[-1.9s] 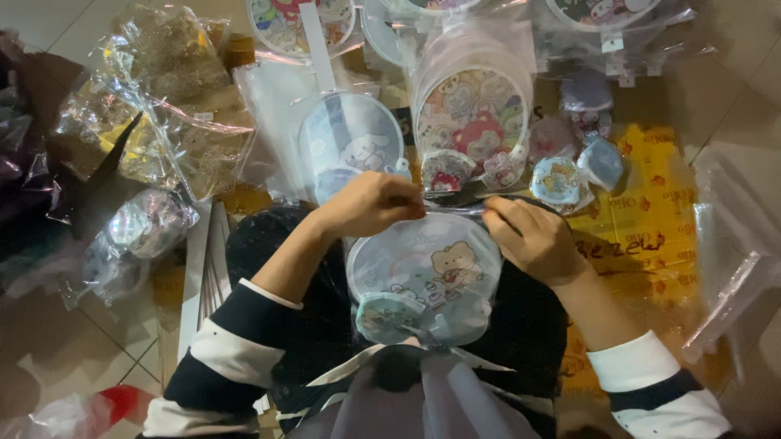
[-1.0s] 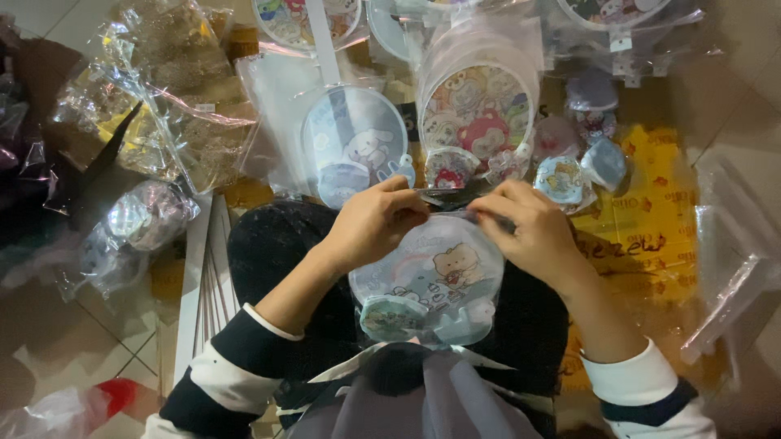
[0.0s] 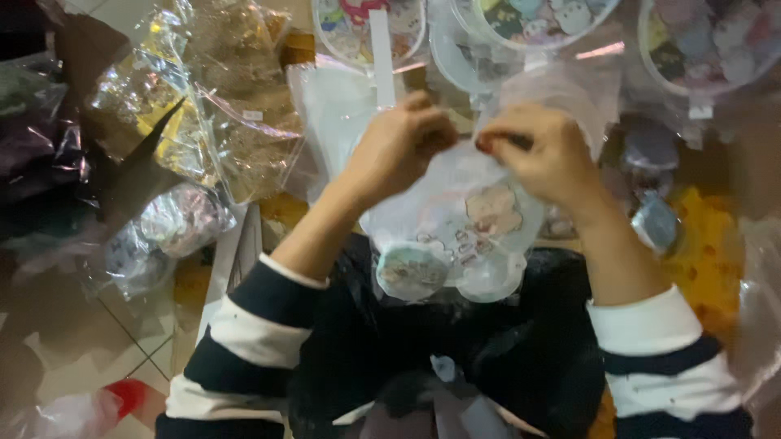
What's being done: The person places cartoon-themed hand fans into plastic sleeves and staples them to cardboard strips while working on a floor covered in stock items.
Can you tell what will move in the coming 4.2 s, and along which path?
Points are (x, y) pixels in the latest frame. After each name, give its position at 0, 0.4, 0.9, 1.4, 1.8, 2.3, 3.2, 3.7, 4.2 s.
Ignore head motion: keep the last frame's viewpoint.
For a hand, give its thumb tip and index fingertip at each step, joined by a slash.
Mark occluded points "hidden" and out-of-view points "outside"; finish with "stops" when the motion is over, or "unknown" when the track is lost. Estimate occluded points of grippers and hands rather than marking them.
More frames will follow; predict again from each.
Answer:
light blue cat fan in plastic sleeve: (451, 222) (392, 163) (400, 176) (393, 157) (395, 162) (404, 171) (528, 319) (540, 342) (543, 333)
white cardboard strip: (382, 59) (382, 59) (387, 71) (381, 53) (378, 46) (384, 37) (599, 247) (627, 246) (625, 257)
small metal stapler: (486, 235) (486, 235) (486, 235) (486, 235) (486, 235) (498, 227) (583, 281) (595, 267) (599, 261)
left hand: (450, 143)/(448, 143) (384, 108)/(385, 108) (384, 121)/(372, 110) (382, 112)/(384, 112) (378, 110)/(373, 110) (379, 112)/(377, 110) (486, 216)/(500, 214) (504, 233)/(519, 233) (519, 269)/(531, 225)
right hand: (481, 144)/(475, 138) (405, 107)/(398, 101) (404, 122)/(398, 118) (417, 102)/(412, 80) (488, 260)/(489, 246) (491, 240)/(499, 216) (537, 274)/(605, 228) (534, 266)/(571, 235) (535, 258)/(578, 240)

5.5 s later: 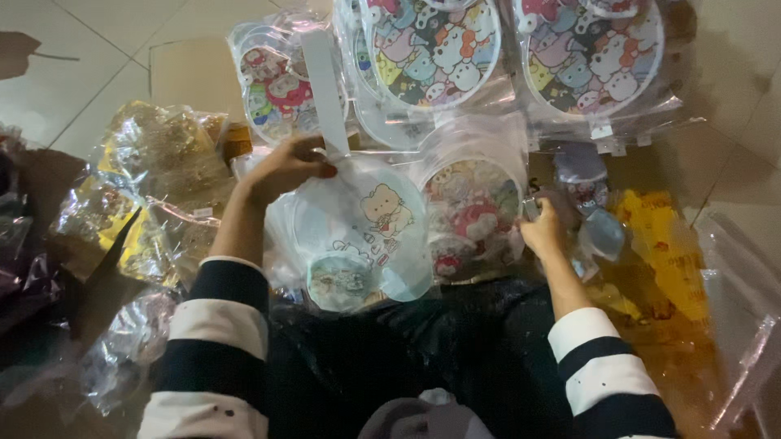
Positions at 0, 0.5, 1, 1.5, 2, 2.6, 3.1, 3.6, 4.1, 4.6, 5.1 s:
colorful pink bear fan in plastic sleeve: (472, 215) (471, 209) (546, 164) (381, 304) (391, 350) (443, 428) outside (445, 430) outside outside outside
white cardboard strip: (325, 93) (324, 108) stops
small metal stapler: (530, 209) (546, 217) (622, 226) (502, 235) hidden hidden hidden hidden hidden hidden hidden
left hand: (337, 172)/(342, 151) (315, 172)/(286, 144) (308, 217)/(277, 210) (339, 264)/(339, 258) (326, 294)/(338, 283) (398, 272)/(402, 256) (371, 276)/(396, 270) (385, 263)/(397, 242) (398, 269)/(408, 257) (400, 269)/(412, 262) (393, 272)/(409, 259)
right hand: (512, 221)/(532, 204) (530, 224)/(542, 222) (594, 214)/(606, 209) (490, 242)/(493, 236) (485, 243)/(468, 226) (534, 251)/(531, 240) (535, 267)/(535, 265) (521, 266)/(529, 241) (511, 272)/(510, 260) (487, 277)/(483, 279) (480, 269)/(478, 271)

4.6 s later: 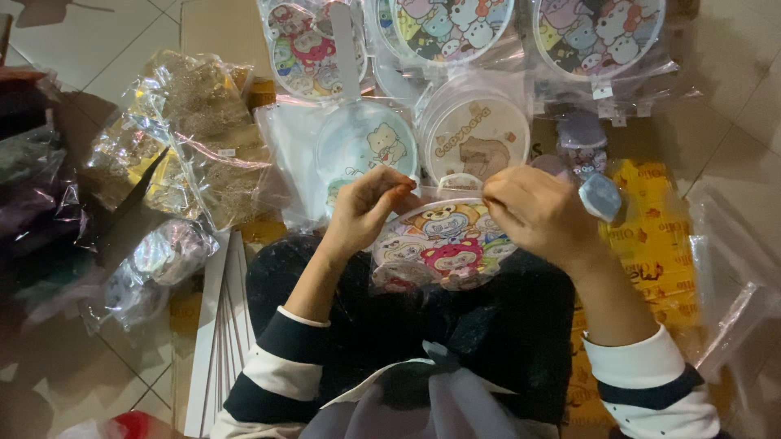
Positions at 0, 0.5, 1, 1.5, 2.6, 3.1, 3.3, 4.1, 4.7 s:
left hand: (407, 188)/(418, 183) (401, 191)/(416, 178) (407, 194)/(417, 184) (396, 185)/(412, 160) (457, 207)/(466, 205) (453, 222)/(464, 220) (442, 217)/(462, 219) (465, 218)/(460, 217) (461, 212)/(463, 210)
right hand: (484, 198)/(481, 197) (479, 187)/(477, 188) (477, 195)/(480, 196) (478, 189)/(474, 188) (470, 209)/(481, 206) (477, 208)/(470, 205) (479, 212)/(473, 209) (482, 216)/(484, 224) (479, 218)/(484, 220)

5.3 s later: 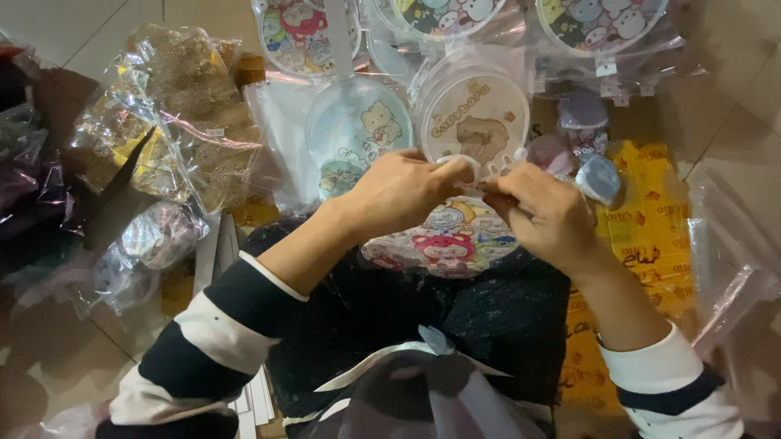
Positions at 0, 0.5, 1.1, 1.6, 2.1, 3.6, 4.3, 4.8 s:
colorful pink bear fan in plastic sleeve: (441, 232) (440, 234) (442, 235) (438, 231) (434, 229) (452, 235) (436, 252) (424, 263)
left hand: (451, 184)/(458, 186) (453, 191)/(460, 185) (463, 192)/(464, 195) (437, 190)/(450, 190) (423, 184)/(436, 180) (475, 187)/(472, 188) (449, 175)/(450, 171) (427, 188)/(431, 189)
right hand: (487, 188)/(485, 195) (473, 192)/(479, 200) (476, 189)/(476, 184) (479, 191)/(474, 189) (477, 192)/(472, 192) (484, 194)/(486, 189) (524, 201)/(532, 201) (504, 203)/(505, 199)

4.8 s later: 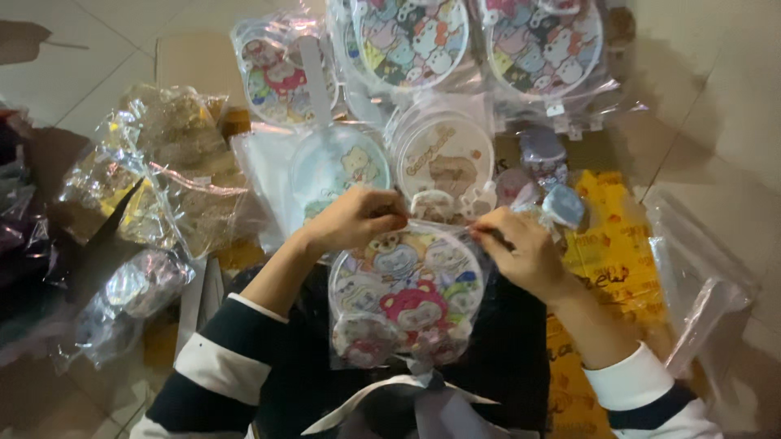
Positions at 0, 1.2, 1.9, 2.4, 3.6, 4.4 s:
colorful pink bear fan in plastic sleeve: (405, 294) (387, 309) (391, 313) (390, 314) (386, 311) (383, 304)
left hand: (404, 224)/(408, 225) (381, 239)/(380, 243) (386, 253)/(386, 250) (383, 259)/(388, 250) (386, 258)/(390, 253) (384, 249)/(389, 244)
right hand: (475, 234)/(476, 230) (427, 246)/(428, 237) (419, 255)/(418, 249) (418, 252)/(411, 246) (417, 259)/(413, 256) (416, 246)/(412, 240)

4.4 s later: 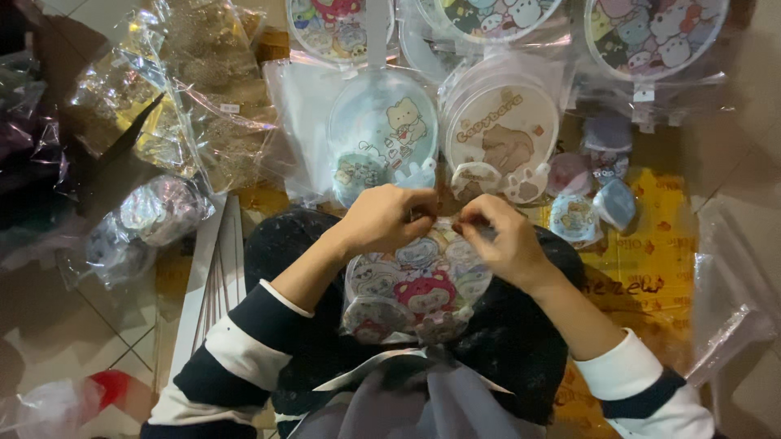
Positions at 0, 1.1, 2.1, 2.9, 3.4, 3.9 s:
colorful pink bear fan in plastic sleeve: (416, 280) (382, 145) (377, 141) (370, 142) (373, 144) (387, 161)
white cardboard strip: (376, 33) (378, 24) (370, 22) (351, 15) (358, 16) (403, 58)
small metal stapler: hidden hidden hidden hidden (487, 224) (524, 138)
left hand: (429, 223)/(434, 217) (369, 77)/(361, 56) (364, 67)/(368, 68) (354, 67)/(352, 66) (356, 73)/(352, 68) (377, 103)/(373, 95)
right hand: (461, 224)/(458, 217) (397, 80)/(392, 73) (395, 73)/(394, 44) (509, 238)/(512, 230) (498, 225)/(510, 227) (502, 157)/(514, 120)

